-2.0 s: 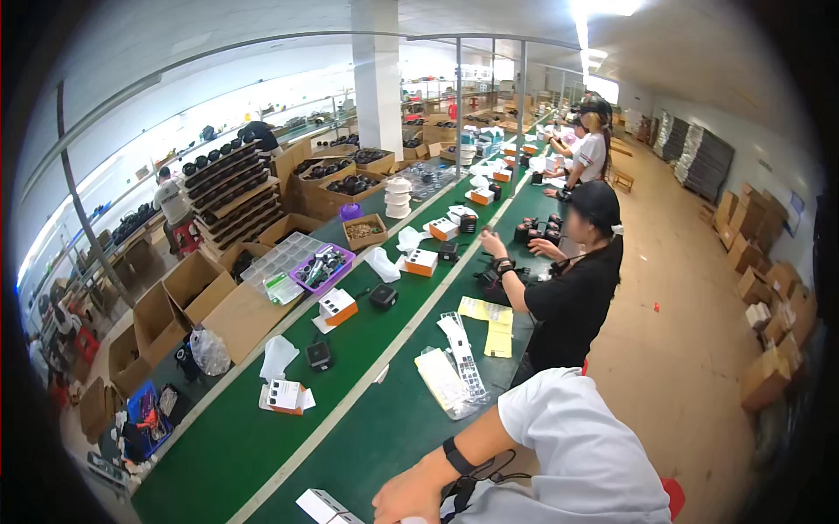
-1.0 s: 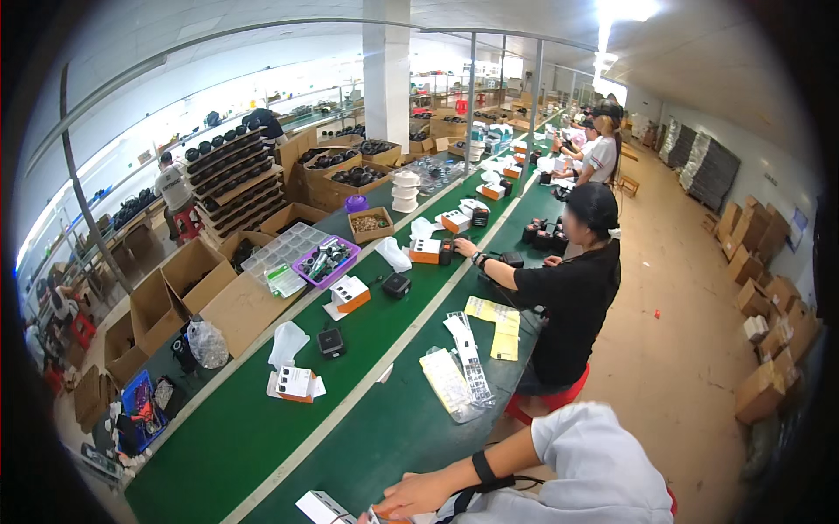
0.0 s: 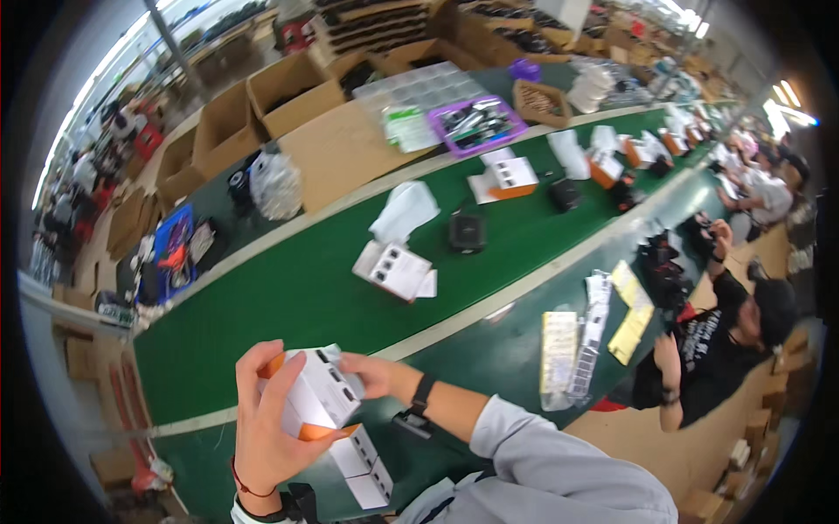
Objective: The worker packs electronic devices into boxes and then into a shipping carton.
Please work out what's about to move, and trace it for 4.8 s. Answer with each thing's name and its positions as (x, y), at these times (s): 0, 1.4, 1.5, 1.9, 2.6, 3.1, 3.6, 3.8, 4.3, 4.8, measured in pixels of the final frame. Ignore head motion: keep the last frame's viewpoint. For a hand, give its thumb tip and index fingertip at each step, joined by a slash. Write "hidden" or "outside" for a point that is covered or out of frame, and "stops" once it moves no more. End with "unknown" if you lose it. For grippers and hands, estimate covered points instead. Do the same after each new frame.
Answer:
white and orange product box: (315, 390) (331, 346) stops
white and orange product box: (371, 485) (367, 491) (369, 490) (369, 490) (390, 489) hidden hidden hidden (388, 490) (356, 423)
white plastic bag: (343, 367) (352, 284) (341, 308) (352, 271) stops
left hand: (335, 436)/(294, 362) (372, 464)/(323, 447) (382, 465)/(329, 450) (380, 467)/(339, 460) (409, 494)/(367, 465) outside/(425, 481) outside/(453, 491) outside/(442, 505) (420, 522)/(380, 487) (368, 459)/(363, 418)
right hand: (333, 363)/(311, 367) (367, 302)/(366, 300) (366, 302)/(365, 300) (384, 375)/(365, 355) (383, 486)/(391, 445) outside/(428, 508) (457, 485)/(443, 470) (481, 520)/(469, 499) (434, 487)/(426, 479) (362, 389)/(315, 377)

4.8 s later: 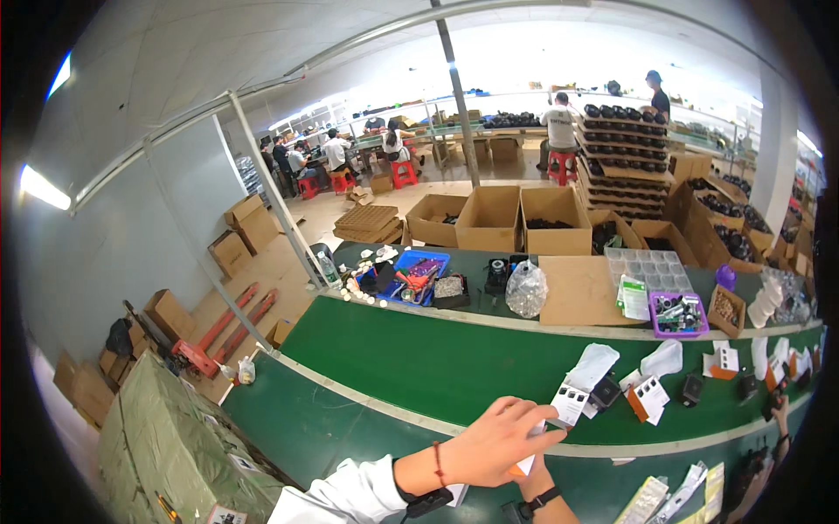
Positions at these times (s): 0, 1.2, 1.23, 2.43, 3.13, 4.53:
white and orange product box: (531, 445) (558, 394) stops
white and orange product box: (455, 495) (455, 495) (455, 495) (457, 482) (458, 482) outside
white plastic bag: hidden (523, 387) (522, 386) (560, 350) (604, 360) (604, 360)
left hand: (523, 467)/(561, 431) (472, 413)/(450, 386) (469, 415)/(448, 389) (464, 494)/(446, 471) (458, 500)/(440, 476) outside
right hand: (543, 434)/(513, 413) (526, 402)/(528, 372) (522, 403)/(525, 374) (559, 382)/(567, 359) (569, 411)/(566, 403) outside

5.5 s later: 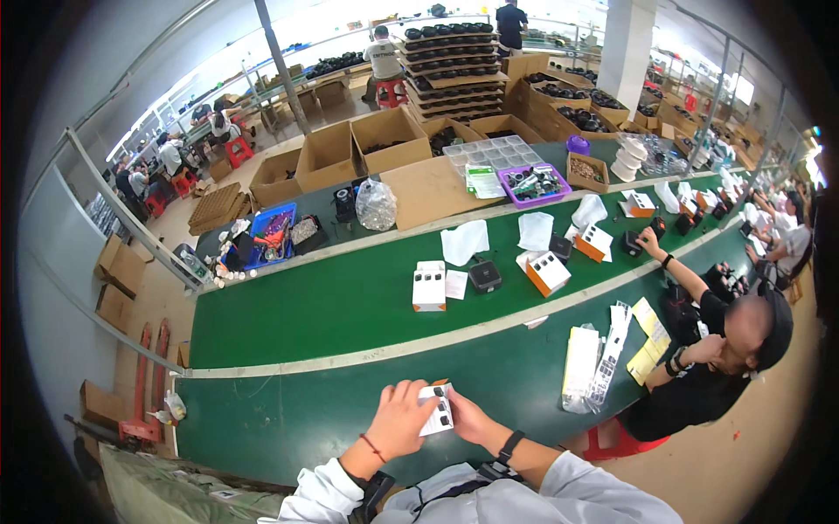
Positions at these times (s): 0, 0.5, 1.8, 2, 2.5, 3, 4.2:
white and orange product box: (435, 409) (440, 388) (371, 306) stops
white plastic bag: hidden (458, 382) (408, 285) (411, 296) (408, 230) (415, 267) (415, 267)
left hand: (425, 432)/(437, 399) (444, 412)/(453, 360) (327, 413)/(309, 407) (321, 443)/(306, 438) (341, 462)/(332, 455) (357, 488)/(352, 486) outside
right hand: (447, 390)/(430, 392) (462, 375)/(431, 369) (409, 297)/(406, 293) (413, 308)/(415, 303) (405, 269)/(405, 254) (529, 442)/(529, 435) outside

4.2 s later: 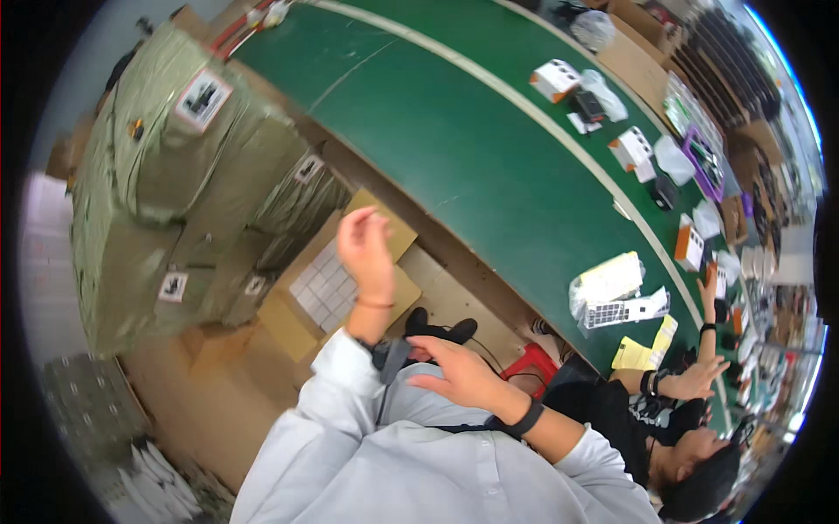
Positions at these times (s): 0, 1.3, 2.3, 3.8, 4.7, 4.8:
left hand: (374, 216)/(371, 208) (335, 329)/(335, 335) (339, 321)/(342, 324) (333, 328)/(335, 330) stops
right hand: (412, 377)/(413, 347) (385, 272)/(399, 259) (392, 270)/(404, 255) (385, 270)/(393, 265) (395, 281)/(403, 275) (395, 280)/(404, 274)

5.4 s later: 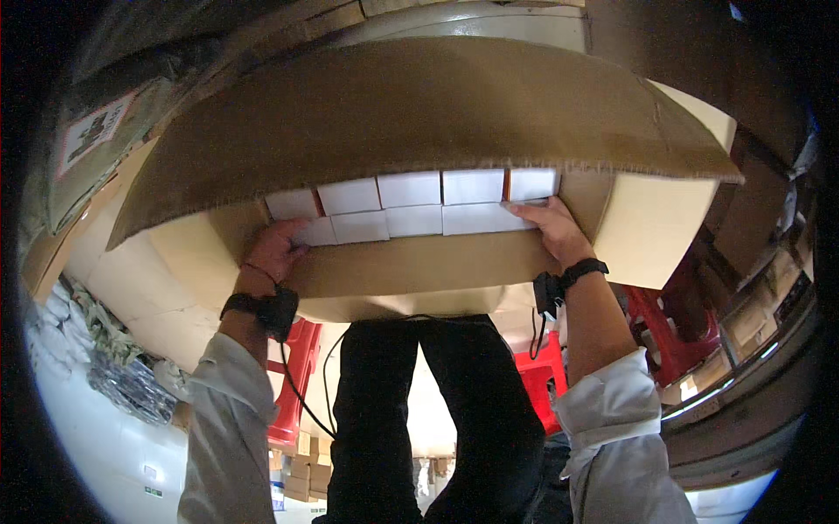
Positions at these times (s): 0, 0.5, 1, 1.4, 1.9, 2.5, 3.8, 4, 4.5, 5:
row of white boxes: (413, 221) (418, 246) (434, 246) (423, 229) (402, 224) (422, 230) (429, 231) (425, 231) (422, 231) (440, 233)
left hand: (308, 238)/(311, 222) (287, 229)/(292, 234) (300, 233)/(303, 226) (291, 223)/(297, 227) (260, 220)/(273, 220) (287, 232)/(289, 231) (433, 245)/(411, 225) (427, 241)/(406, 224) (400, 222)/(389, 212) (296, 130)/(286, 119)
right hand: (512, 204)/(517, 193) (525, 214)/(551, 225) (548, 238)/(565, 237) (534, 221)/(553, 221) (500, 201)/(503, 199) (535, 221)/(530, 224) (529, 222)/(533, 216) (524, 219)/(531, 215) (510, 225)/(545, 217) (550, 111)/(559, 82)

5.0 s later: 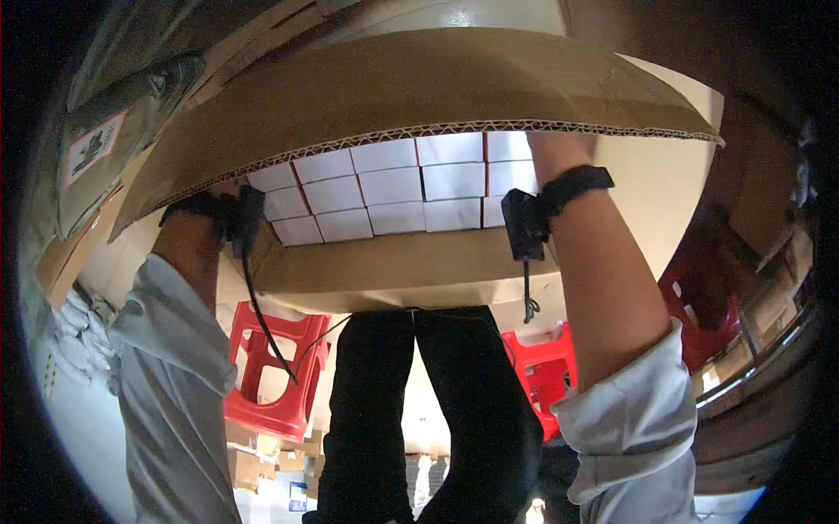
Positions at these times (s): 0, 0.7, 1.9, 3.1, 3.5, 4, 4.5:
small white box: hidden hidden hidden (518, 124) (500, 132) (531, 118) (507, 125)
small white box: hidden hidden hidden (292, 178) (308, 187) (276, 198) (292, 182)
small white box: hidden hidden hidden (288, 101) (300, 114) (313, 122) (344, 128)
small white box: hidden hidden hidden (463, 44) (439, 67) (407, 100) (403, 133)
left hand: (275, 133)/(267, 124) (236, 130)/(235, 119) (230, 165)/(240, 147) (285, 184)/(281, 191) (349, 129)/(298, 128) (343, 139)/(285, 121) (320, 190)/(255, 135)
right hand: (515, 82)/(519, 51) (511, 90)/(522, 62) (517, 104)/(527, 83) (471, 174)/(482, 173) (461, 76)/(522, 52) (419, 128)/(455, 66) (467, 152)/(563, 78)

